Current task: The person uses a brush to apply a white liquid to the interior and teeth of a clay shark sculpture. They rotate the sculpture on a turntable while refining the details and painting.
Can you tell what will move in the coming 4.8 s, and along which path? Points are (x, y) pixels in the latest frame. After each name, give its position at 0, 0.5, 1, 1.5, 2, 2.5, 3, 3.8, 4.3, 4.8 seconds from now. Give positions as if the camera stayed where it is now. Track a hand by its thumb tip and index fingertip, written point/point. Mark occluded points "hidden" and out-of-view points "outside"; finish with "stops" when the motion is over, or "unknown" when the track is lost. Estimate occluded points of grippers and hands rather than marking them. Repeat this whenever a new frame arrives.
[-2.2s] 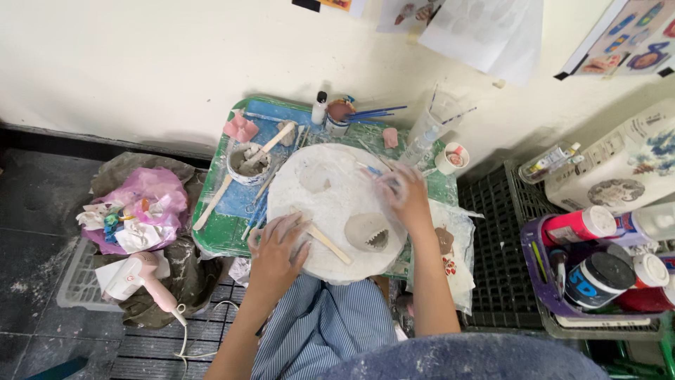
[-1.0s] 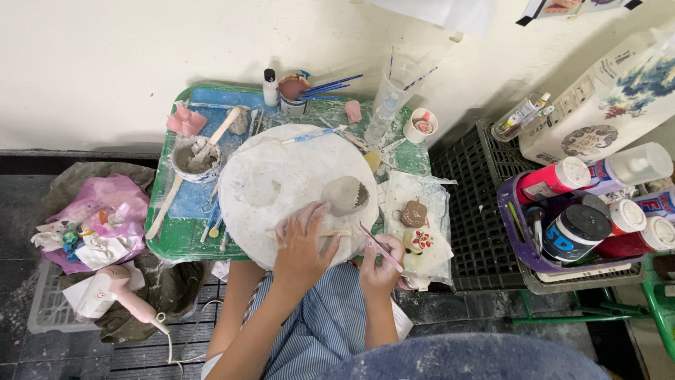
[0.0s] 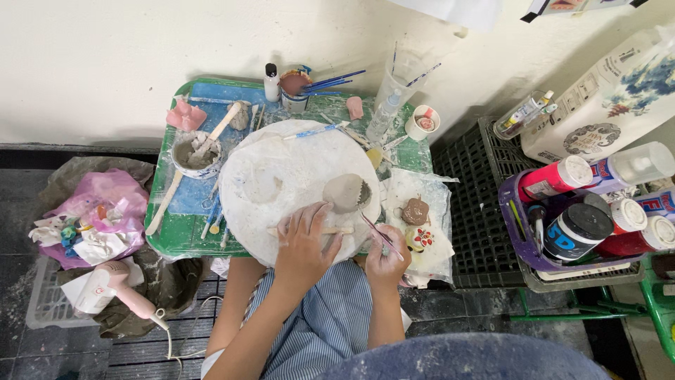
pink sculpting tool: (382, 236) (378, 235) (372, 234) (374, 234) (395, 244) (381, 234) (375, 233) (377, 235) (392, 240) (380, 237)
right hand: (376, 232)/(383, 228) (372, 231)/(377, 225) (365, 227)/(369, 221) (368, 229)/(373, 223) (385, 236)/(390, 231) (373, 228)/(380, 223) (367, 227)/(375, 219) (368, 226)/(375, 222) (380, 232)/(388, 229) (372, 233)/(380, 228)

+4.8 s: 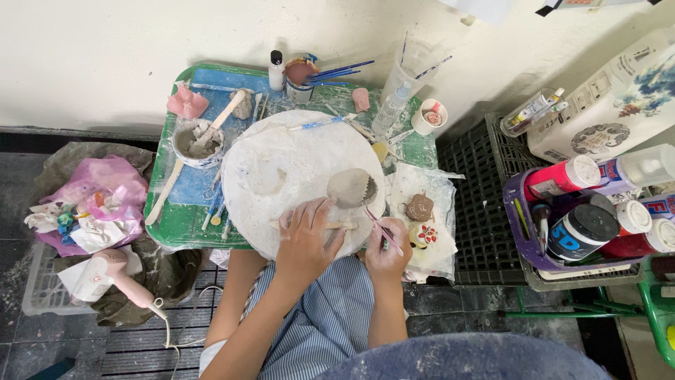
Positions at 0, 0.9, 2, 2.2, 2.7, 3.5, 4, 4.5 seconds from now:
gray clay shark sculpture: (352, 188) (349, 191) (323, 214) stops
pink sculpting tool: (384, 230) (380, 247) (375, 224) (372, 218) (367, 216) (366, 218) (371, 218) (370, 267)
wooden modeling knife: (319, 225) (312, 225) (274, 221) stops
left hand: (342, 232)/(328, 199) (336, 236)/(336, 216) (284, 210)/(275, 203) (286, 214)/(277, 208) (285, 215)/(275, 205) (285, 215)/(275, 205) (285, 216)/(276, 205) (317, 261)/(312, 253)
right hand: (376, 226)/(385, 222) (368, 241)/(373, 236) (368, 224)/(367, 216) (362, 219)/(362, 213) (357, 221)/(358, 218) (352, 220)/(354, 215) (359, 219)/(360, 216) (364, 264)/(364, 260)

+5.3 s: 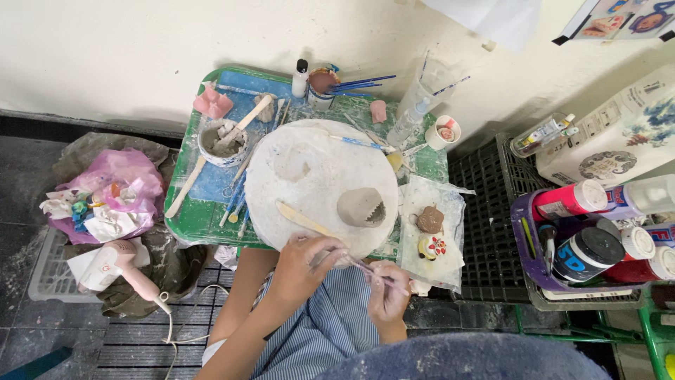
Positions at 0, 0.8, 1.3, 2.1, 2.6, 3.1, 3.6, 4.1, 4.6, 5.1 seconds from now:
gray clay shark sculpture: (361, 207) (361, 207) (367, 203) (374, 187) stops
pink sculpting tool: (373, 273) (431, 251) (362, 165) stops
light blue tool with white tips: (359, 142) (359, 142) (367, 114) (418, 227) (413, 217) (415, 215) (421, 227) (428, 204) stops
left hand: (339, 255)/(339, 247) (320, 160)/(319, 150) (312, 171)/(310, 161) (327, 187)/(322, 168) stops
right hand: (377, 277)/(381, 272) (426, 239)/(421, 236) (387, 150)/(382, 139) (403, 252)/(415, 255) (391, 246)/(404, 251) (391, 247)/(405, 253) (399, 252)/(411, 256) (407, 238)/(417, 239) stops

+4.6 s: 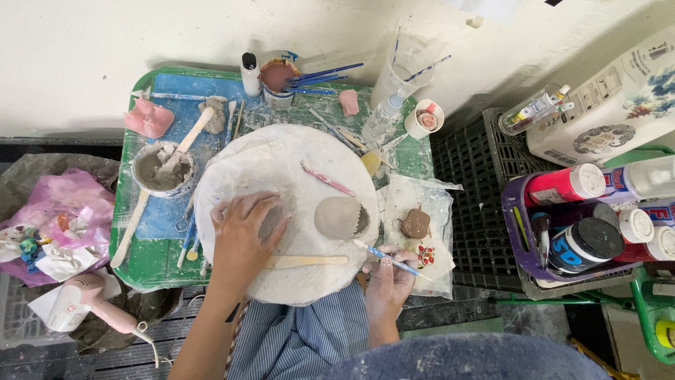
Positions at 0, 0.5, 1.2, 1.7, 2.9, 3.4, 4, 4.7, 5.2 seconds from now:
light blue tool with white tips: (392, 261) (393, 261) (398, 278) (393, 281) (380, 289) (388, 287) (378, 291) (383, 292) (395, 257)
left hand: (287, 222)/(277, 202) (286, 221)/(278, 204) (287, 222)/(278, 203) (286, 222)/(277, 203) (287, 222)/(277, 204) (286, 223)/(277, 204) (287, 223)/(277, 204) (287, 222)/(277, 204) (342, 253)/(330, 198)
right hand: (386, 258)/(397, 257) (387, 259)/(397, 256) (388, 268)/(402, 270) (378, 271)/(395, 275) (368, 274)/(384, 281) (374, 275)/(392, 280) (365, 274)/(379, 281) (373, 279)/(385, 284) (395, 255)/(400, 251)

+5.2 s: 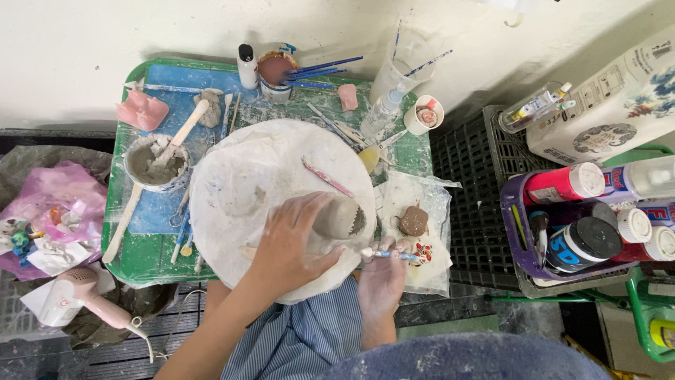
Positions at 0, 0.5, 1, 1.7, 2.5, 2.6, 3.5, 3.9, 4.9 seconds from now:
gray clay shark sculpture: (340, 217) (340, 215) (339, 214) (332, 227) (294, 253) (287, 252) (273, 240) stops
light blue tool with white tips: (393, 254) (391, 252) (392, 251) (415, 259) (382, 291) (366, 280) (283, 247) stops
left hand: (340, 250)/(328, 194) (341, 243)/(335, 194) (341, 243)/(336, 194) (317, 255)/(319, 204) (237, 264)/(232, 248) (234, 271)/(229, 256) (146, 229)/(141, 224) (156, 245)/(146, 234) (211, 224)/(203, 204)
right hand: (394, 253)/(398, 248) (393, 251)/(395, 240) (390, 250)/(393, 245) (406, 256)/(411, 254) (386, 262)/(383, 265) (375, 244)/(370, 254) (341, 182)/(331, 175) (329, 194)/(322, 185) (390, 43)/(397, 39)

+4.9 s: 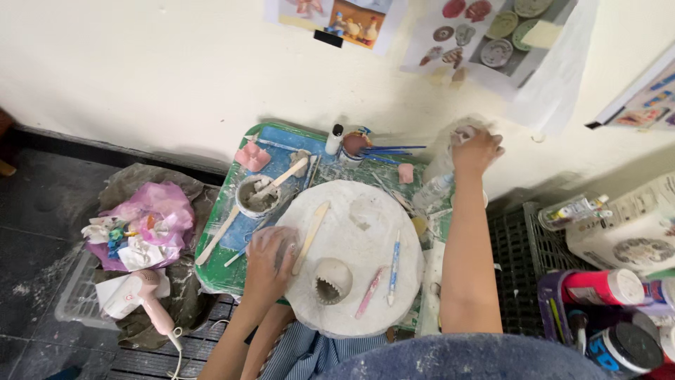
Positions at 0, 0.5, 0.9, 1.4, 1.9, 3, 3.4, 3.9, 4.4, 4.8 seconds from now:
gray clay shark sculpture: (331, 281) (331, 281) (331, 281) (331, 281) (342, 281) (350, 289) stops
thin blue paintbrush: (460, 137) (330, 169) (278, 172) (281, 177) (435, 284) (395, 327) (395, 323) (395, 325) (397, 324) (392, 333)
left hand: (294, 249)/(292, 232) (290, 245)/(290, 230) (289, 244)/(290, 230) (287, 243)/(289, 230) (294, 279)/(293, 259) (326, 308)/(330, 288) (329, 312)/(332, 291) stops
right hand: (454, 138)/(460, 136) (359, 148)/(351, 149) (285, 152)/(283, 150) (286, 157)/(285, 155) (474, 280)/(468, 280) (416, 339)/(408, 333) (416, 331)/(408, 327) (411, 332)/(403, 327) (415, 335)/(408, 329) (412, 342)/(403, 336)

